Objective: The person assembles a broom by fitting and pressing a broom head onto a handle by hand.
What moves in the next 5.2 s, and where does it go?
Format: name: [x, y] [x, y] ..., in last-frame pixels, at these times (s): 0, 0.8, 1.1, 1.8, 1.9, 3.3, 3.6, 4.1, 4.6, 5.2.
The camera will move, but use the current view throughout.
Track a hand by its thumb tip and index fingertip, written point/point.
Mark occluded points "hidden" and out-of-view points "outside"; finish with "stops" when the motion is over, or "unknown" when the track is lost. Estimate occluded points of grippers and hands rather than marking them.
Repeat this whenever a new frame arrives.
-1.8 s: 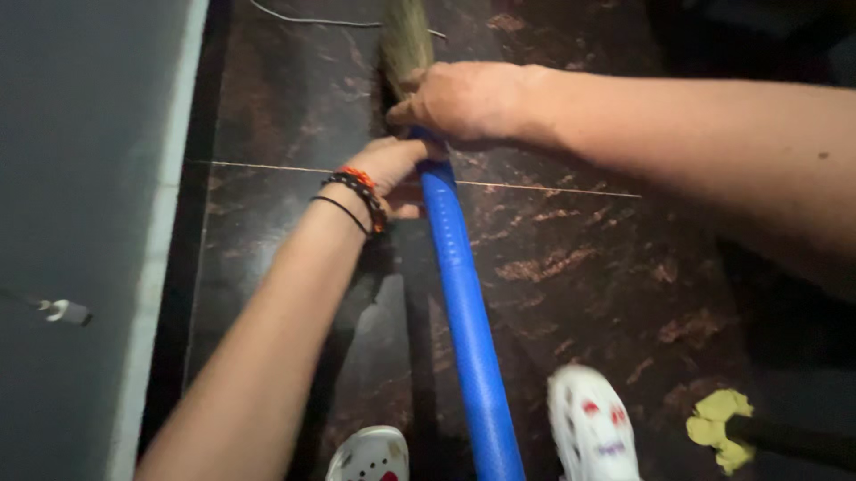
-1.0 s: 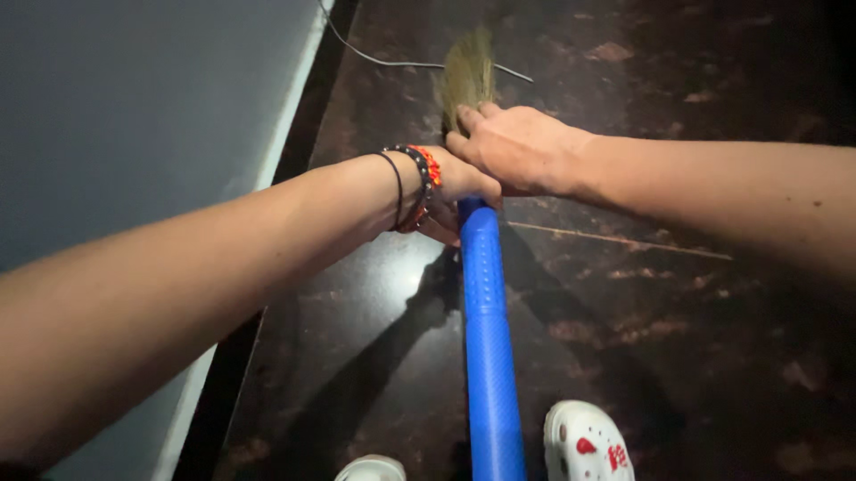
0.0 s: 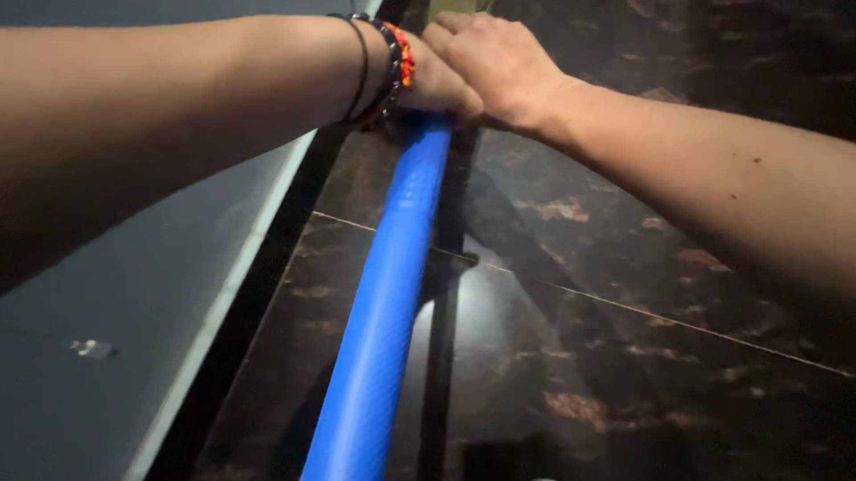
grass broom with blue handle: [425, 147] [344, 180] [351, 185] [394, 198] [394, 202] [420, 245] [434, 244] [480, 262] [459, 224] [475, 256]
left hand: [475, 114]/[451, 116] [387, 144]/[366, 106] [396, 148]/[377, 113] [449, 150]/[417, 123] [453, 153]/[421, 124] [459, 207]/[453, 142] [474, 208]/[472, 144] [509, 243]/[524, 180] [491, 211]/[516, 134] [506, 243]/[526, 175]
right hand: [451, 93]/[443, 52] [397, 126]/[387, 84] [404, 119]/[391, 95] [439, 132]/[433, 107] [445, 133]/[436, 108] [488, 165]/[480, 139] [500, 180]/[501, 148] [545, 222]/[552, 192] [533, 192]/[544, 151] [539, 219]/[544, 185]

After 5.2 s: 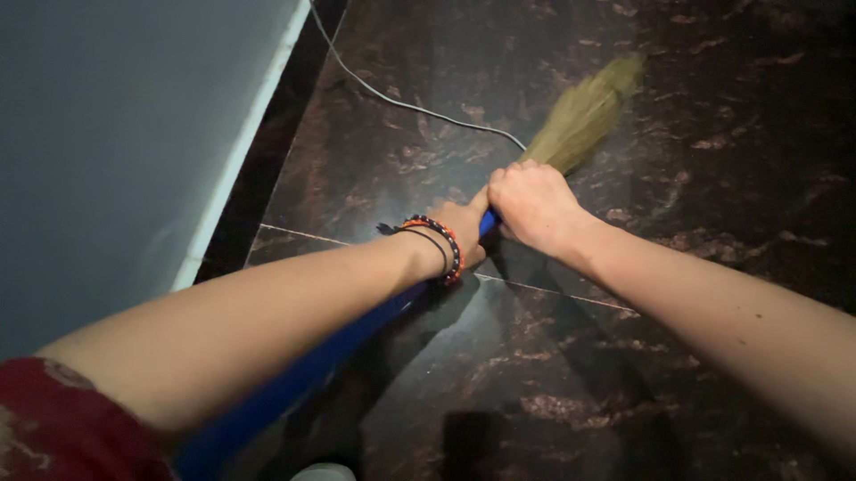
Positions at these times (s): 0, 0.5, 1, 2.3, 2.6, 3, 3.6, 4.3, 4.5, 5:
grass broom with blue handle: [444, 267] [461, 282] [422, 255] [450, 213] [477, 198] [501, 168] [505, 155] [461, 152] [446, 162] [437, 174]
black and white cable: [385, 98] [385, 98] [385, 98] [385, 98] [385, 98] [385, 98] [340, 74] [332, 109] stops
left hand: [475, 253]/[492, 179] [504, 274]/[520, 210] [468, 230]/[470, 168] [498, 172]/[482, 121] [493, 138]/[476, 129] [430, 119]/[441, 98] [432, 139]/[439, 118] [429, 85]/[430, 119] [425, 84]/[432, 109] [422, 109]/[437, 132]
right hand: [508, 224]/[511, 190] [539, 232]/[536, 227] [493, 198]/[492, 172] [505, 143]/[509, 131] [486, 112]/[506, 111] [480, 106]/[484, 85] [476, 96]/[478, 68] [439, 96]/[432, 82] [422, 87]/[429, 72] [411, 96]/[404, 99]

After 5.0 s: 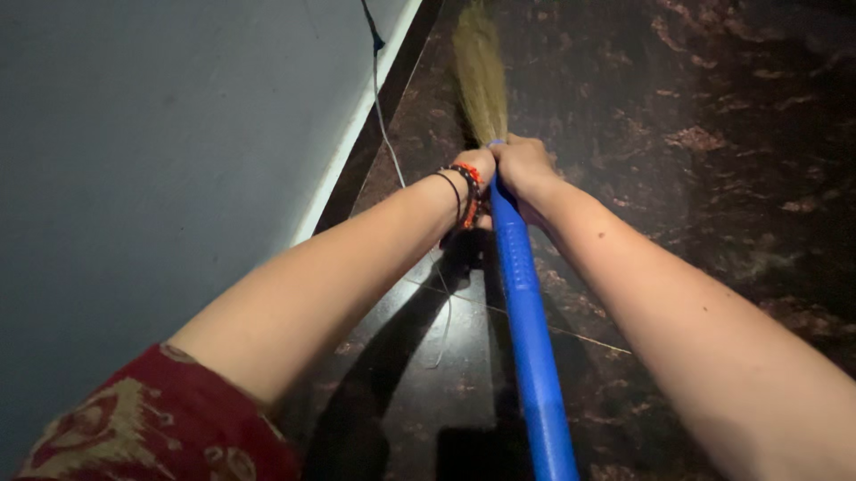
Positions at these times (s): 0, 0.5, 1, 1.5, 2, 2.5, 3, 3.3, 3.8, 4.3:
grass broom with blue handle: [508, 222] [536, 227] [578, 231] [577, 197] [566, 187] [580, 201] [608, 176] [595, 148] [590, 183] [591, 211]
left hand: [497, 157]/[510, 179] [537, 167]/[543, 179] [623, 178]/[615, 196] [640, 157]/[620, 160] [622, 170]/[617, 140] [627, 179]/[632, 170] [679, 182]/[695, 148] [663, 151]/[677, 116] [631, 185]/[649, 157] [647, 213]/[651, 183]
right hand: [494, 147]/[483, 148] [545, 150]/[540, 153] [661, 166]/[673, 169] [644, 148]/[664, 99] [608, 166]/[636, 131] [651, 167]/[655, 153] [695, 185]/[702, 174] [671, 162]/[696, 128] [649, 199]/[673, 162] [679, 218]/[687, 194]

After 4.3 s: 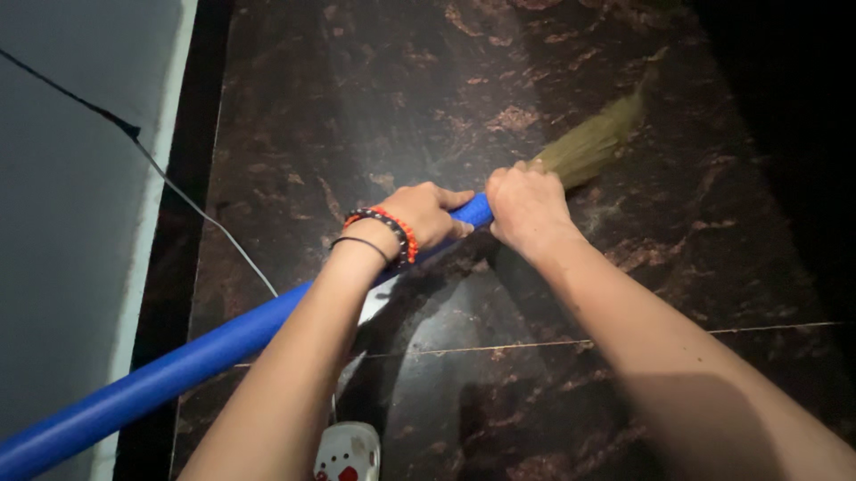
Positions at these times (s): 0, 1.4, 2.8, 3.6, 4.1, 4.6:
grass broom with blue handle: [425, 238] [423, 236] [412, 204] [276, 139] [220, 101] [236, 183]
left hand: [467, 232]/[468, 196] [469, 234]/[473, 186] [435, 179]/[435, 140] [283, 102]/[278, 67] [235, 66]/[228, 57] [249, 154]/[212, 126]
right hand: [506, 216]/[506, 192] [508, 212]/[511, 178] [470, 138]/[476, 125] [326, 78]/[319, 64] [250, 39]/[228, 26] [250, 122]/[220, 100]

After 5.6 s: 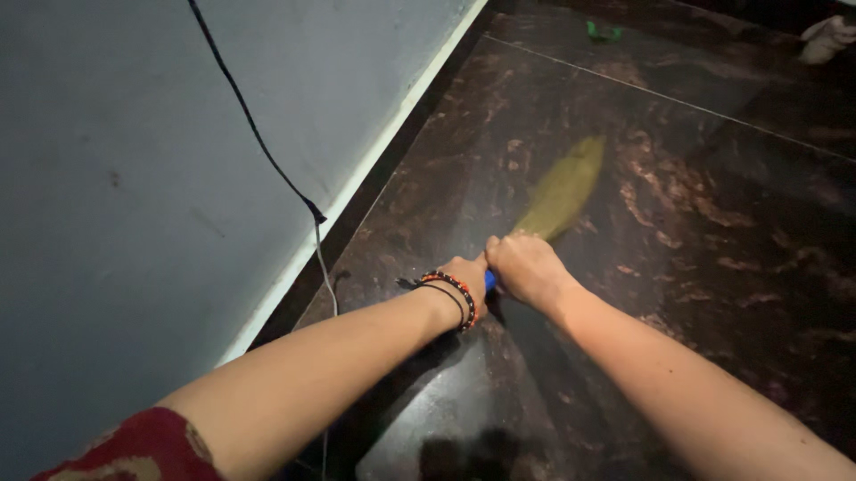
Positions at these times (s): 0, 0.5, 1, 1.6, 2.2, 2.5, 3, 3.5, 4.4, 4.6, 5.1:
grass broom with blue handle: [457, 305] [455, 290] [473, 289] [511, 307] [485, 309] [486, 320] [528, 346] [532, 371] [491, 365] [511, 372] [538, 390]
left hand: [478, 308]/[487, 254] [475, 282]/[483, 214] [490, 295]/[499, 243] [526, 313]/[546, 263] [513, 311]/[530, 240] [509, 325]/[538, 263] [550, 360]/[583, 296] [568, 388]/[605, 319] [519, 373]/[557, 312] [538, 382]/[579, 320] [566, 414]/[615, 345]
right hand: [503, 274]/[504, 255] [506, 237]/[504, 217] [520, 264]/[522, 236] [569, 279]/[575, 270] [554, 289]/[554, 249] [552, 289]/[552, 269] [604, 320]/[605, 305] [617, 345]/[619, 332] [572, 331]/[571, 318] [597, 344]/[597, 332] [638, 377]/[643, 359]

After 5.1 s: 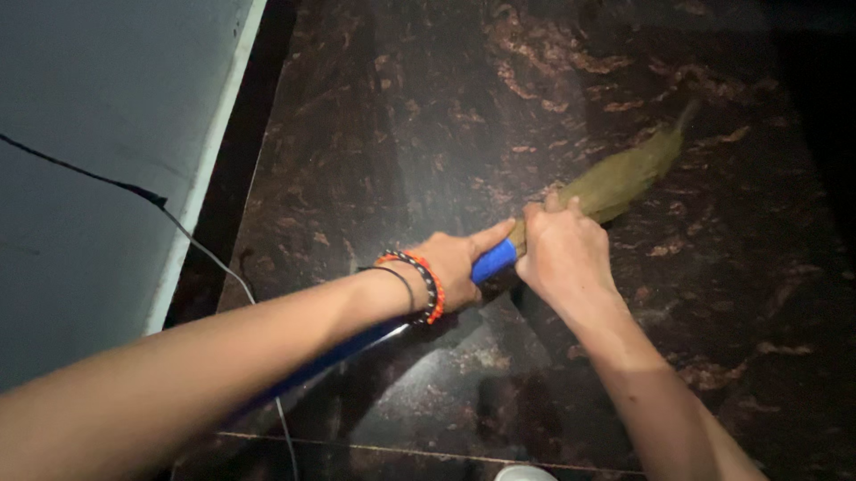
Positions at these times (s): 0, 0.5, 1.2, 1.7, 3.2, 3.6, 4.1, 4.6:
grass broom with blue handle: [451, 287] [398, 271] [458, 287] [446, 319] [417, 316] [389, 261] [383, 211] [406, 68]
left hand: [478, 298]/[506, 219] [426, 276]/[446, 197] [468, 307]/[517, 241] [478, 329]/[482, 227] [448, 323]/[449, 229] [427, 223]/[411, 178] [406, 146]/[393, 114] outside
right hand: [536, 241]/[537, 222] [473, 227]/[473, 191] [542, 255]/[543, 250] [522, 255]/[508, 218] [490, 268]/[478, 210] [436, 222]/[436, 199] [416, 118]/[425, 88] outside

